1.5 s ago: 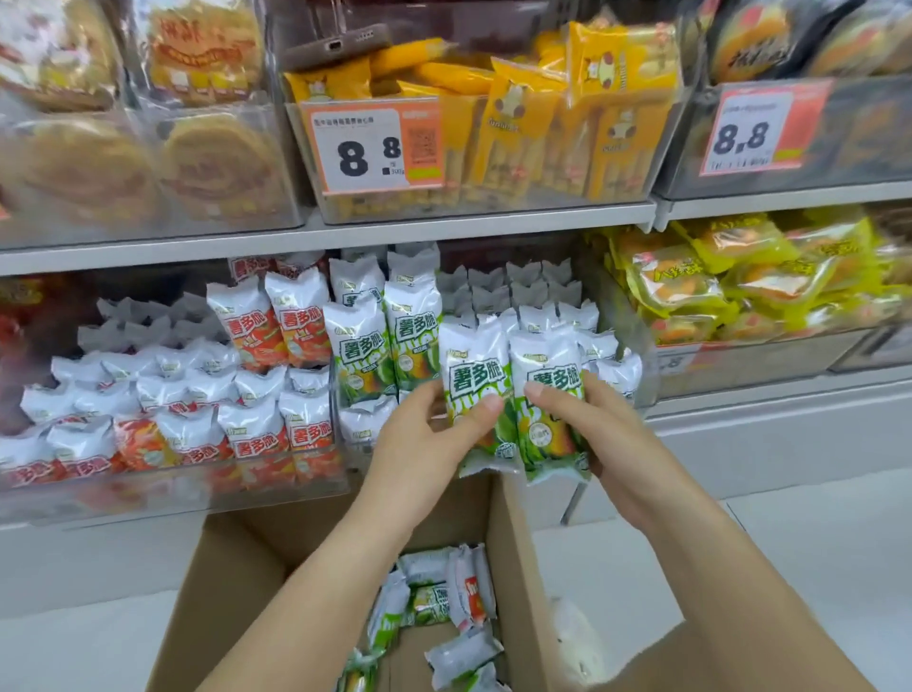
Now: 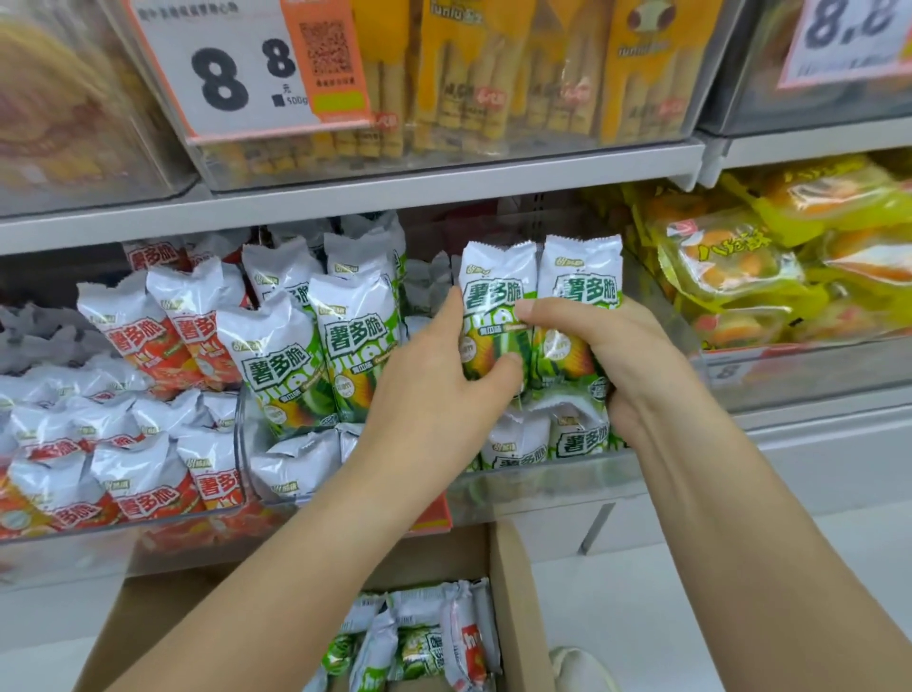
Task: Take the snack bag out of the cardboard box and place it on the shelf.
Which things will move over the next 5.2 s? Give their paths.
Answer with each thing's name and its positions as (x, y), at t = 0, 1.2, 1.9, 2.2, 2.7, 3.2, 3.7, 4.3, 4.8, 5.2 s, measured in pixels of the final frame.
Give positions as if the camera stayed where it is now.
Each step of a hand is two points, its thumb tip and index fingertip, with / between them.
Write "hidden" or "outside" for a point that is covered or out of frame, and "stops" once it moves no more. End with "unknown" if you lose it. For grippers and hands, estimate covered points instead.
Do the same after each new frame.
green and white snack bag: (497, 307) (439, 235) (426, 238) stops
green and white snack bag: (577, 307) (489, 344) (489, 344) (495, 344) (487, 246) (474, 233) (471, 235) (479, 242) stops
left hand: (521, 346)/(478, 261) (309, 373)/(257, 331) (306, 376)/(256, 334) (307, 373)/(253, 333) (310, 373)/(260, 335) (310, 372)/(261, 331) (307, 366)/(249, 321) (177, 434)/(196, 383) outside outside
right hand: (514, 314)/(522, 296) (438, 206)/(462, 194) (407, 232)/(426, 227) (472, 283)/(539, 333) (466, 238)/(503, 247) (451, 255)/(481, 249) (466, 249)/(506, 226) (338, 667)/(336, 647) outside outside

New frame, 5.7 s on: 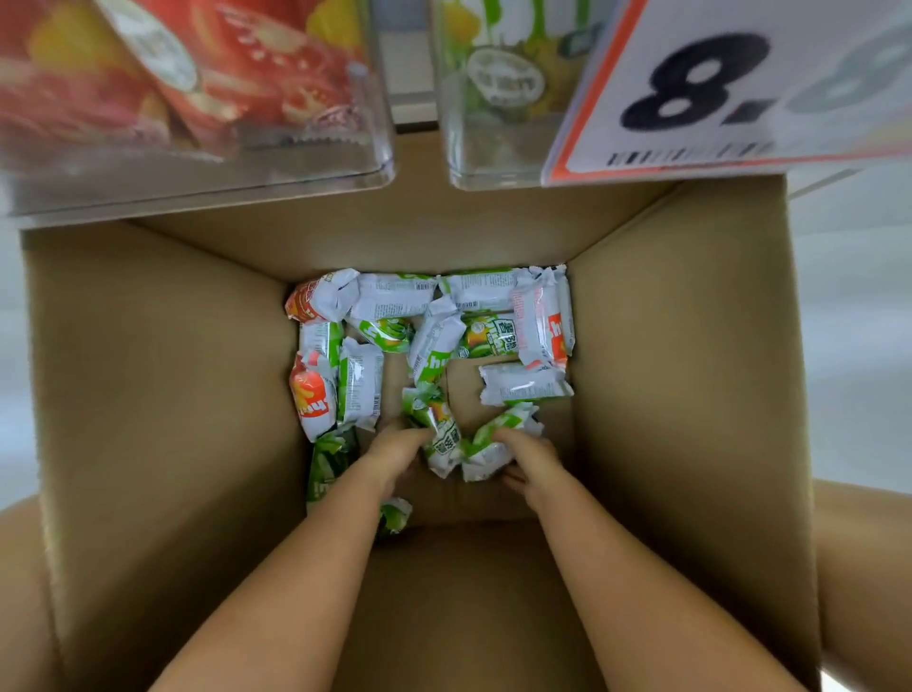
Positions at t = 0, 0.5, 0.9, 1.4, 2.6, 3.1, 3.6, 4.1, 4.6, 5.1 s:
green and white snack bag: (435, 428) (448, 417) (479, 416) (462, 432) hidden hidden hidden hidden hidden hidden
green and white snack bag: (499, 439) (464, 468) (520, 451) (514, 454) hidden hidden hidden hidden hidden hidden
left hand: (439, 432)/(421, 427) (449, 420)/(459, 438) (470, 391)/(453, 393) (452, 439)/(437, 429) unknown
right hand: (489, 435)/(501, 432) (460, 463)/(460, 451) (523, 430)/(519, 439) (523, 430)/(493, 427) unknown

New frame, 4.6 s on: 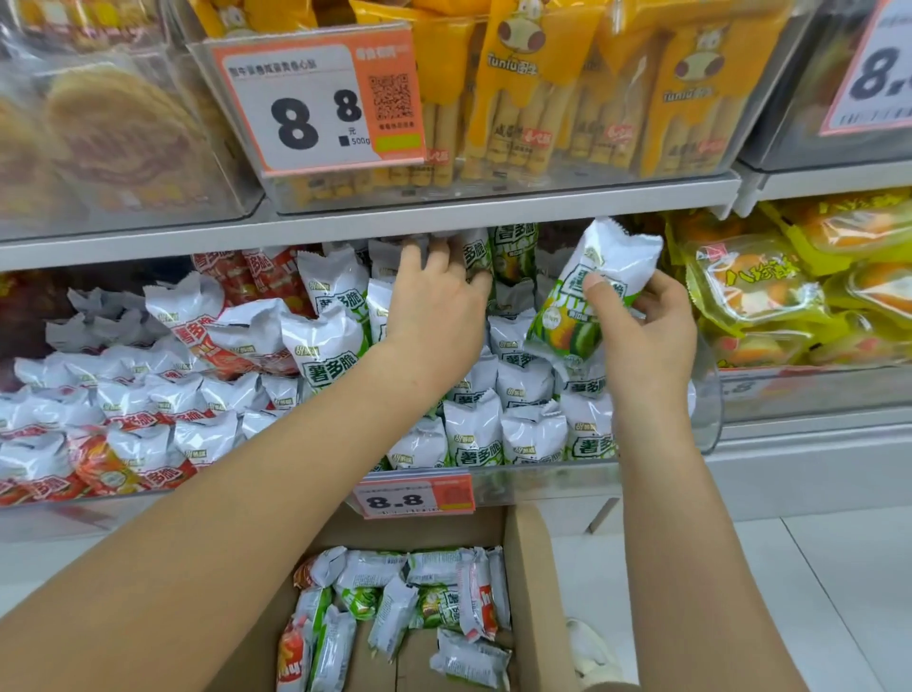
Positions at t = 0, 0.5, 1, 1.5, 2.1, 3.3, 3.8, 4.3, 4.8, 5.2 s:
green and white snack bag: (591, 293) (571, 257) (517, 273) (516, 267) (514, 258) stops
green and white snack bag: (392, 616) (392, 616) (392, 616) (392, 616) (392, 616) hidden outside (363, 672) outside outside
green and white snack bag: (469, 658) (469, 658) (469, 658) (469, 658) (469, 658) (454, 654) outside (424, 663) (401, 662) (452, 663)
left hand: (473, 295)/(470, 270) (461, 315)/(444, 297) (460, 328)/(441, 306) (480, 308)/(466, 276) (280, 532)/(305, 498) (393, 620)/(424, 565) outside/(347, 690) (357, 679)/(341, 659) outside/(339, 635) outside/(321, 617)
right hand: (588, 273)/(624, 264) (582, 246)/(599, 231) (524, 247)/(556, 237) (513, 289)/(544, 250) (402, 414)/(397, 386) (478, 673)/(478, 628) outside (420, 679)/(415, 667) outside/(382, 658) (426, 656)/(410, 616)

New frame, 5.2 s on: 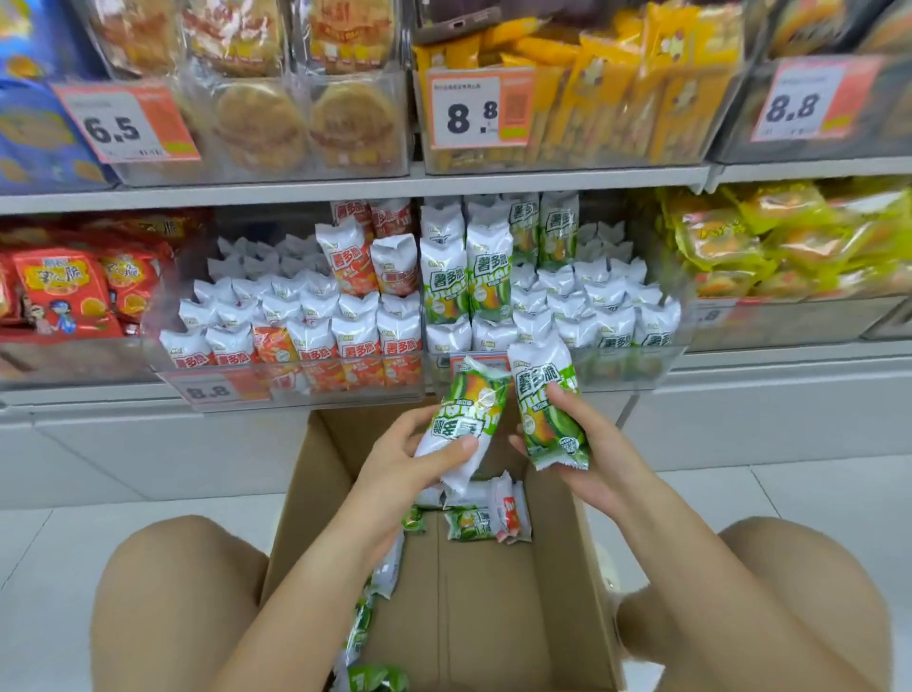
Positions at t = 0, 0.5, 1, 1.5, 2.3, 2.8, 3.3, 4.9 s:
green and white snack bag: (465, 421) (533, 279) (545, 239) (536, 237) (528, 249) stops
green and white snack bag: (549, 402) (653, 288) (592, 231) (571, 238) (560, 246) (561, 247) (566, 244) hidden
left hand: (474, 446)/(456, 410) (539, 276)/(518, 235) (542, 256)/(541, 218) (524, 244)/(511, 231) (521, 260)/(501, 237) (526, 255)/(507, 216) (523, 302)/(528, 273) (355, 558)/(363, 544)
right hand: (537, 393)/(517, 395) (647, 254)/(628, 264) (579, 238)/(605, 207) (567, 241)/(591, 202) (558, 266)/(574, 240) (557, 250)/(574, 237) (580, 239)/(587, 231) (485, 526)/(510, 514)

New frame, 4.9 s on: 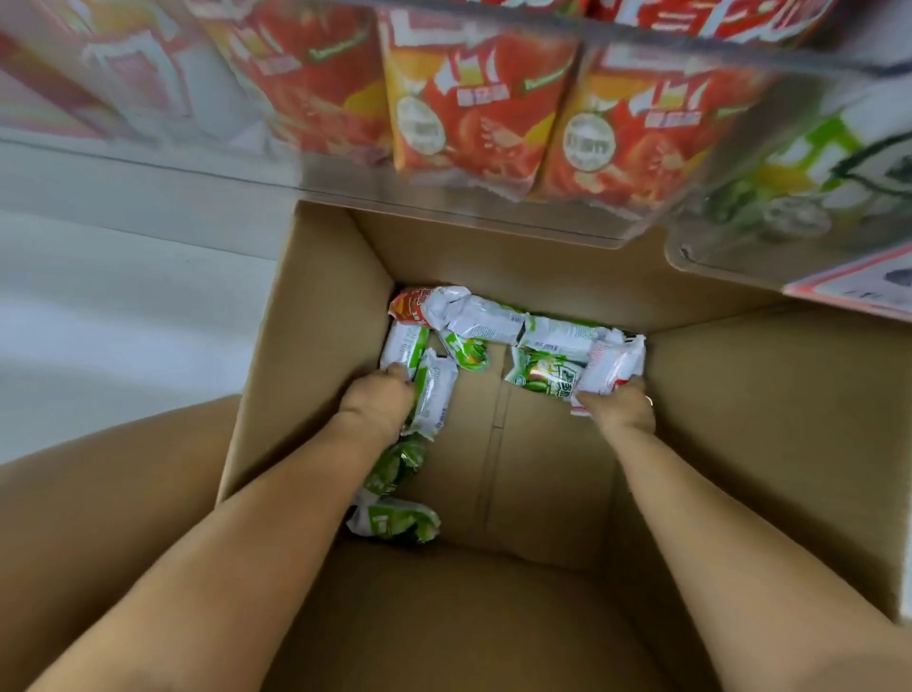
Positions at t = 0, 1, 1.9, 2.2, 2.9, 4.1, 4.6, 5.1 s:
red and white snack bag: (604, 371) (672, 506) hidden outside hidden hidden hidden outside
left hand: (386, 401)/(397, 376) (462, 520)/(452, 577) unknown
right hand: (576, 395)/(614, 383) outside/(627, 594) unknown

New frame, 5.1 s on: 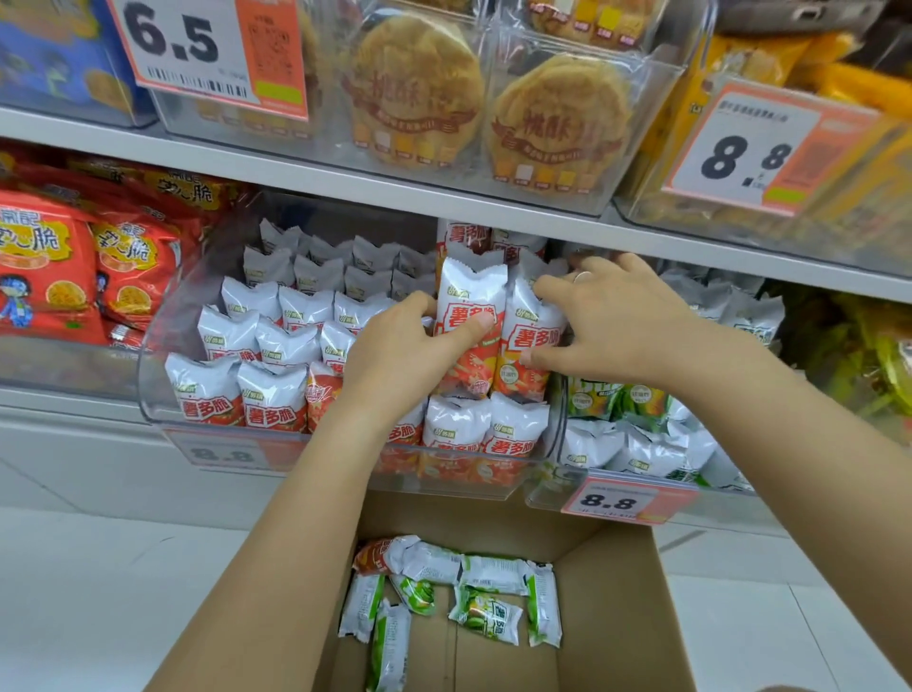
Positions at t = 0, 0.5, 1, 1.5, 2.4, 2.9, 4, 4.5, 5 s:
green and white snack bag: (389, 648) (389, 648) (389, 648) (389, 648) (395, 649) (410, 655) (460, 606) (585, 618) (782, 550)
green and white snack bag: (486, 615) (486, 615) (486, 615) (486, 615) (472, 638) (466, 636) (521, 595) (724, 625) (887, 472)
left hand: (488, 311)/(456, 322) (487, 307)/(451, 294) (463, 337)/(416, 283) (418, 638)/(401, 635) (414, 686)/(420, 666) (413, 677)/(389, 654) (504, 636)/(511, 605) outside/(663, 582) outside/(861, 549)
right hand: (513, 348)/(537, 297) (547, 348)/(562, 288) (547, 566)/(533, 541) (540, 669)/(537, 654) (474, 665)/(487, 642) (459, 668)/(486, 618) (514, 634)/(506, 611) outside/(747, 572) outside/(895, 442)

